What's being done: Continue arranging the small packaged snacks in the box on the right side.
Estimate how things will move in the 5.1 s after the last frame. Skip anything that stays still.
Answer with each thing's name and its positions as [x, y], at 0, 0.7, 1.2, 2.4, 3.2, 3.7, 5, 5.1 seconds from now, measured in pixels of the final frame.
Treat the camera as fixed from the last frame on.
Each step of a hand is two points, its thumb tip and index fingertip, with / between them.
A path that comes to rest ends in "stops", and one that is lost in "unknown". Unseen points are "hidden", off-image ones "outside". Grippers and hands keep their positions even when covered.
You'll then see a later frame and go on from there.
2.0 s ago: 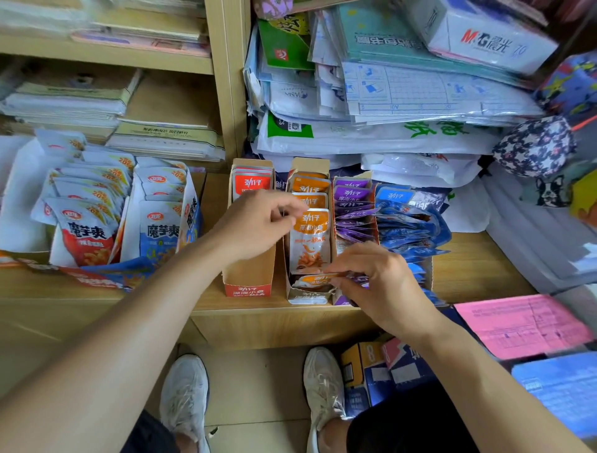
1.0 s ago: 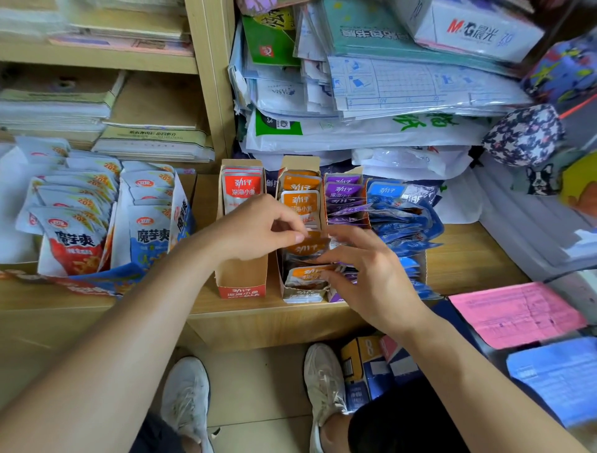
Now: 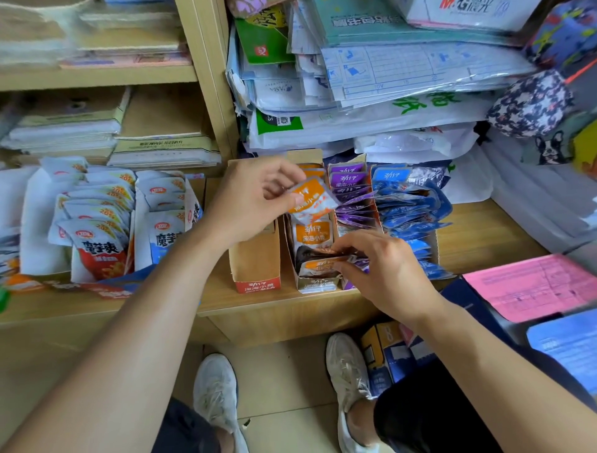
orange snack packet: [312, 200] [311, 221] [310, 232] [310, 232] hidden hidden hidden hidden
left hand: [298, 198]/[303, 178] [307, 200]/[317, 189] [301, 210]/[309, 202] [298, 204]/[307, 195] [307, 208]/[319, 216] [305, 202]/[313, 201] [307, 194]/[311, 189] [306, 205]/[313, 199]
right hand: [335, 264]/[333, 246] [333, 261]/[337, 237] [335, 268]/[329, 244] [335, 263]/[331, 232] [329, 259]/[328, 230] [333, 259]/[323, 231] [333, 254]/[325, 226] [330, 250]/[325, 220]

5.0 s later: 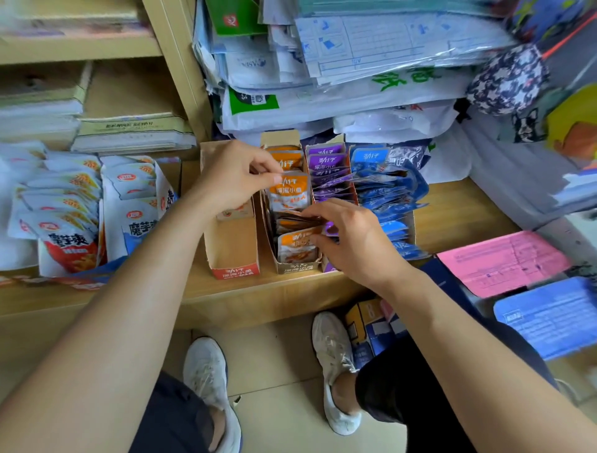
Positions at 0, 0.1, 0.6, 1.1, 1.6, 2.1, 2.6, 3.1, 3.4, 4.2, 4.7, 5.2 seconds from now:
orange snack packet: hidden hidden hidden [264, 219] [259, 220] [228, 200] [279, 216] [297, 238] [297, 241] stops
left hand: [284, 176]/[287, 171] [283, 188]/[290, 182] [261, 183]/[281, 172] [253, 204]/[268, 199] [261, 212]/[254, 202] [222, 202]/[191, 162] [294, 229]/[262, 188] [292, 234]/[273, 232] [293, 238]/[260, 188] [265, 235]/[261, 215] [267, 222]/[269, 214] [280, 233]/[272, 197]
right hand: [311, 237]/[302, 209] [308, 233]/[302, 203] [306, 233]/[298, 201] [308, 233]/[303, 202] [305, 232]/[302, 202] [304, 217]/[304, 189] [304, 223]/[304, 189] [310, 233]/[303, 186] [311, 229]/[305, 192] [290, 249]/[287, 195] [299, 241]/[294, 187] [296, 247]/[286, 205]

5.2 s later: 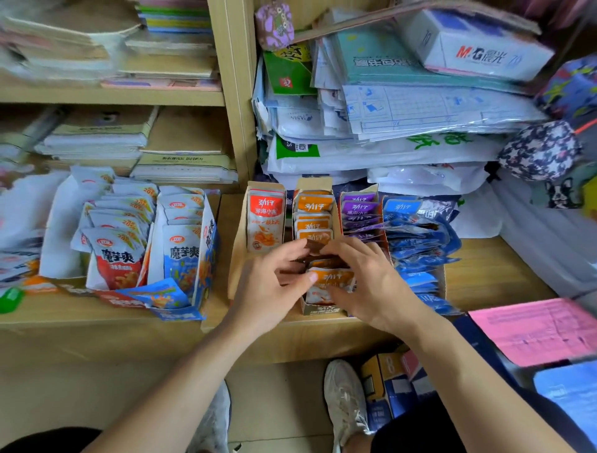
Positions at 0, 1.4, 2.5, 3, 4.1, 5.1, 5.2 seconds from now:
orange snack packet: [328, 285] [336, 286] [321, 272] stops
left hand: [313, 273]/[308, 237] [317, 211]/[316, 206] [313, 246]/[307, 204] [312, 253]/[292, 213] [295, 221]/[302, 214] [307, 213]/[304, 208] [307, 212]/[304, 211]
right hand: [326, 288]/[320, 246] [330, 288]/[323, 246] [333, 245]/[348, 208] [334, 258]/[349, 226] [337, 213]/[332, 215] [332, 237]/[326, 231] [331, 239]/[325, 233]

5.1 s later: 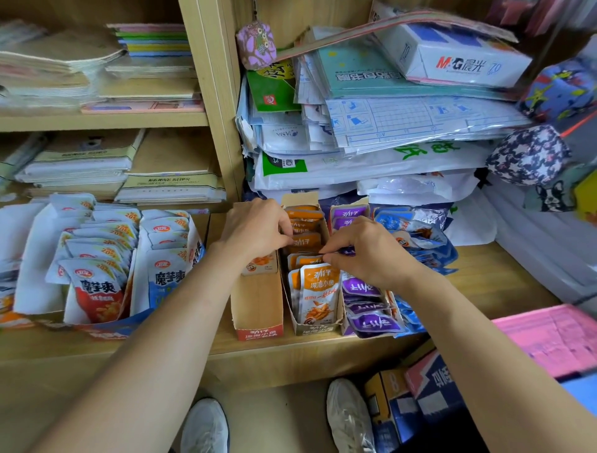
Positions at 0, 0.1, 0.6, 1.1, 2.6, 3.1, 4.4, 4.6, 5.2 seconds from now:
orange snack packet: [319, 294] [319, 294] [319, 294] [319, 294] [309, 295] [309, 315] [311, 294] stops
left hand: [297, 231]/[293, 226] [296, 230]/[294, 229] [299, 217]/[296, 217] [292, 202]/[288, 200] [290, 267]/[292, 256] [295, 300]/[301, 294] [303, 279]/[267, 232] [304, 279]/[281, 236] [301, 277]/[283, 223]
right hand: [324, 255]/[318, 249] [323, 257]/[316, 251] [323, 250]/[316, 237] [328, 225]/[324, 221] [329, 268]/[323, 256] [340, 269]/[332, 257] [319, 282]/[340, 233] [312, 288]/[323, 238] [303, 271]/[312, 220]

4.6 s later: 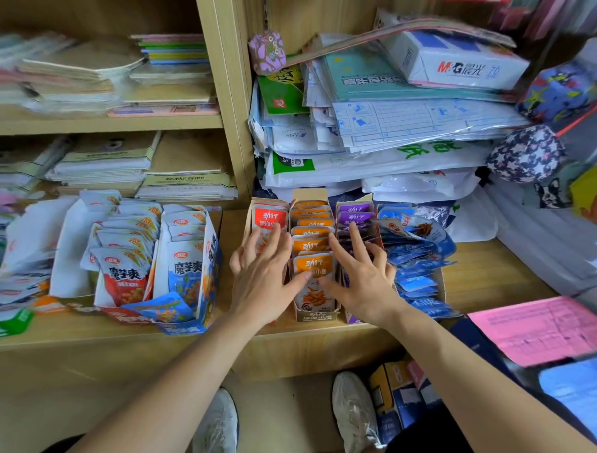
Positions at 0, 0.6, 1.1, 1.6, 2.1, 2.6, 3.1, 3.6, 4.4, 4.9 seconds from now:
orange snack packet: [314, 280] [315, 281] [326, 291] stops
bunch of purple snack packets: hidden hidden hidden hidden [375, 312] [364, 276] [363, 267] [363, 282] [360, 282] [368, 307]
box of blue snack packets: [415, 257] [415, 257] [415, 257] [415, 257] [415, 257] [415, 257] [415, 257] [416, 269] [409, 256] [415, 259]
left hand: [312, 269]/[290, 229] [309, 266]/[292, 217] [296, 278]/[282, 247] [292, 279]/[283, 247] [390, 334]/[380, 297] [362, 264]/[358, 252] [359, 251]/[358, 230] [368, 271]/[360, 250] [361, 284]/[354, 250] [376, 318]/[371, 303]
right hand: [319, 277]/[329, 231] [311, 260]/[319, 214] [309, 267]/[311, 219] [327, 278]/[327, 227] [407, 326]/[402, 309] [394, 309]/[386, 293] [391, 312]/[382, 305] [407, 234]/[409, 241] [390, 314]/[431, 238] [406, 308]/[434, 237]

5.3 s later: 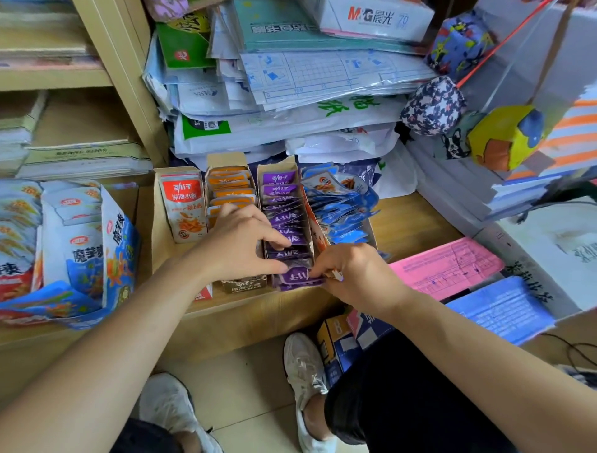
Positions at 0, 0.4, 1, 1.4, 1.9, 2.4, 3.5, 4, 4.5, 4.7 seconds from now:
bunch of purple snack packets: [298, 276] [302, 263] [292, 261] [293, 263] [309, 253] [353, 229] [357, 221] [305, 258] [302, 255] [299, 255]
purple snack packet: hidden hidden hidden hidden hidden [297, 250] [288, 215] [285, 217] [291, 232] [292, 230]
left hand: [294, 264]/[293, 243] [285, 221]/[285, 222] [289, 235]/[291, 238] [287, 249]/[287, 236] [280, 235]/[288, 234] [302, 260]/[292, 238] [284, 205]/[284, 199] [283, 194]/[283, 191] [298, 220]/[298, 216] [292, 220]/[296, 219]
right hand: [321, 283]/[309, 275] [320, 260]/[313, 253] [305, 256]/[305, 227] [309, 272]/[301, 264] [338, 249]/[332, 247] [381, 227]/[379, 229] [390, 219]/[388, 218] [325, 252]/[320, 250] [313, 254]/[308, 220] [312, 251]/[311, 193]

